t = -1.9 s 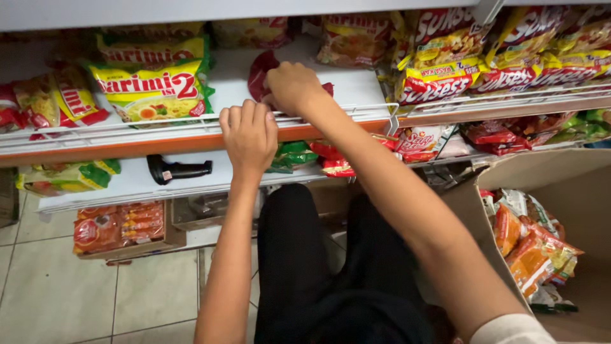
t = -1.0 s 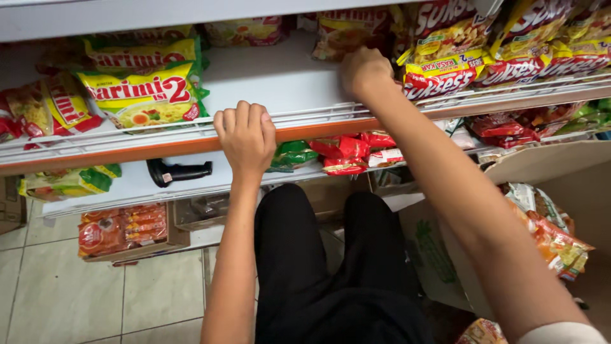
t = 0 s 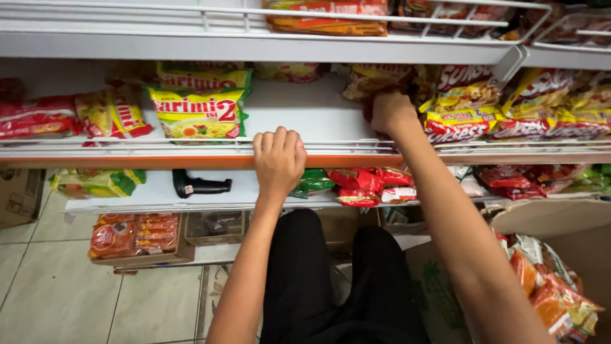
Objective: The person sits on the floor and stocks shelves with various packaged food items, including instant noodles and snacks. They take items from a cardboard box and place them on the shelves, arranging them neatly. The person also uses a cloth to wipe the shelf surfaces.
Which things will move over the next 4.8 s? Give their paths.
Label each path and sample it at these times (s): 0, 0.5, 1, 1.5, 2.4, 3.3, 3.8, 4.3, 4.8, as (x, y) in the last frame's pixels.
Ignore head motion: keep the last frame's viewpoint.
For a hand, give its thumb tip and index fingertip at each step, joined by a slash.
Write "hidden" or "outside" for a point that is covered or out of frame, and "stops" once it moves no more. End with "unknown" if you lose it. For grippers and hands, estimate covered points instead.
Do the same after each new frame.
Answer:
dark red checked cloth: (378, 107) (341, 107) (276, 117) (316, 128) (278, 136) (268, 128) (343, 134) (282, 136) (300, 101)
left hand: (300, 141)/(296, 140) (301, 144)/(296, 141) (302, 146)/(293, 135) (306, 143)/(294, 131) (255, 161)/(248, 139) (257, 162)/(249, 140) (257, 161)/(253, 139) stops
right hand: (372, 113)/(380, 110) (331, 123)/(336, 113) (288, 128)/(276, 124) (314, 135)/(296, 134) (305, 132)/(281, 137) (273, 133)/(262, 114) (351, 149)/(347, 135) (258, 124)/(271, 134) (306, 101)/(303, 105)

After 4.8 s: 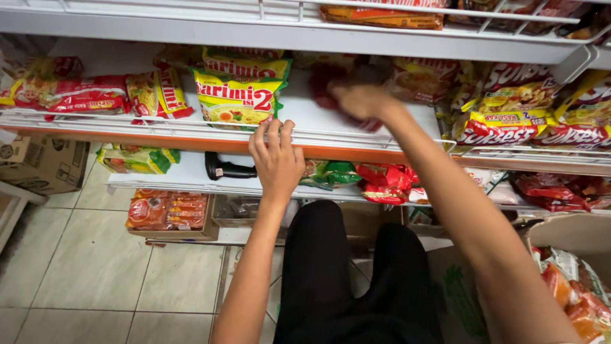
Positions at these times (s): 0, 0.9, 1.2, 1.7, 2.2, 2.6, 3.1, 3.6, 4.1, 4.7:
dark red checked cloth: (336, 92) (388, 101) (349, 125) (361, 125) (384, 108) (289, 225) (282, 177) (274, 176) stops
left hand: (292, 145)/(289, 124) (297, 146)/(293, 123) (295, 147)/(292, 124) (326, 135)/(329, 122) (348, 169)/(330, 145) (274, 215)/(295, 213) (273, 164)/(260, 154) (350, 202)/(348, 182) (416, 204)/(449, 209) (571, 311)/(567, 306)
right hand: (341, 91)/(337, 95) (398, 106)/(384, 94) (367, 151)/(358, 128) (359, 136)/(371, 134) (392, 122)/(399, 120) (292, 252)/(294, 217) (312, 226)/(311, 205) (353, 196)/(341, 187) (407, 263)/(419, 227) outside/(573, 341)

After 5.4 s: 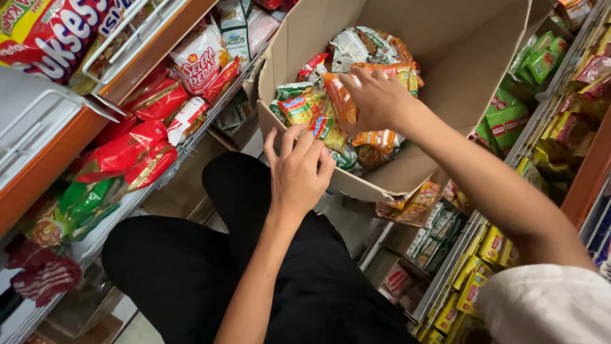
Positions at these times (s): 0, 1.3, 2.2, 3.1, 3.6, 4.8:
yellow-orange Indomie noodle packet: (327, 126) (331, 121) (299, 164) hidden hidden hidden
left hand: (326, 150)/(320, 153) (326, 151)/(320, 154) (288, 110)/(249, 61) unknown
right hand: (348, 138)/(340, 72) (340, 106)/(343, 82) (331, 100)/(342, 63) outside unknown

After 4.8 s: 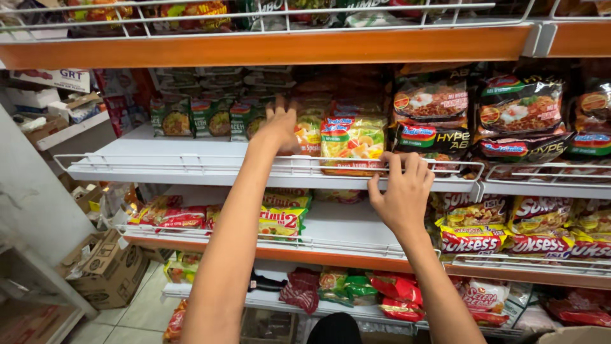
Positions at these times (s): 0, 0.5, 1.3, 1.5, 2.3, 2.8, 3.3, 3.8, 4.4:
yellow-orange Indomie noodle packet: hidden hidden outside outside outside outside outside (366, 282) (266, 115)
left hand: (295, 155)/(294, 103) (315, 141)/(299, 109) outside outside outside outside outside (357, 310)/(339, 257) (261, 135)/(253, 97)
right hand: (375, 175)/(386, 158) (375, 176)/(386, 158) outside outside outside outside outside (378, 307)/(386, 286) (357, 183)/(366, 158)

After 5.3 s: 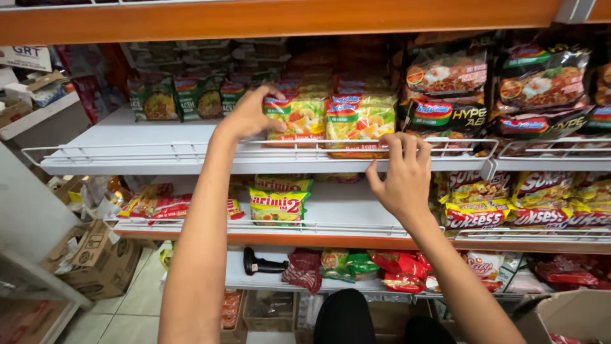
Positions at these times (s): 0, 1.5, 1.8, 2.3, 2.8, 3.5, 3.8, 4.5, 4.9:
yellow-orange Indomie noodle packet: (361, 124) (361, 124) (361, 124) (367, 122) (368, 123) (366, 122) (364, 124) (373, 120) (373, 120)
left hand: (282, 130)/(279, 97) (314, 139)/(291, 89) (318, 120)/(309, 90) (359, 130)/(353, 97) (352, 138)/(364, 97) (338, 139)/(362, 102) (336, 137)/(363, 100) (426, 200)/(437, 188) (545, 343)/(550, 340)
right hand: (375, 161)/(384, 139) (375, 161)/(385, 138) (375, 162)/(385, 138) (371, 164)/(386, 126) (375, 168)/(388, 131) (382, 155)/(386, 108) (386, 150)/(384, 106) (425, 222)/(438, 193) outside

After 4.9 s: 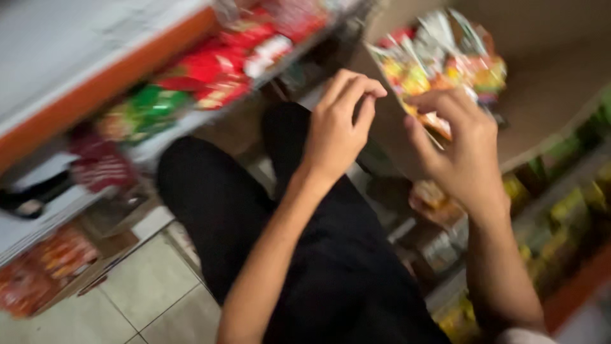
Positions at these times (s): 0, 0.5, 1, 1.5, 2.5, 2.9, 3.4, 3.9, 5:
yellow-orange Indomie noodle packet: hidden (423, 73) (401, 89) (419, 89) outside hidden hidden hidden hidden
left hand: (372, 97)/(376, 91) (388, 87)/(396, 59) (388, 91)/(393, 64) (387, 91)/(389, 65) outside unknown
right hand: (411, 119)/(416, 104) (433, 141)/(426, 122) (403, 111)/(383, 77) (421, 104)/(405, 81) unknown

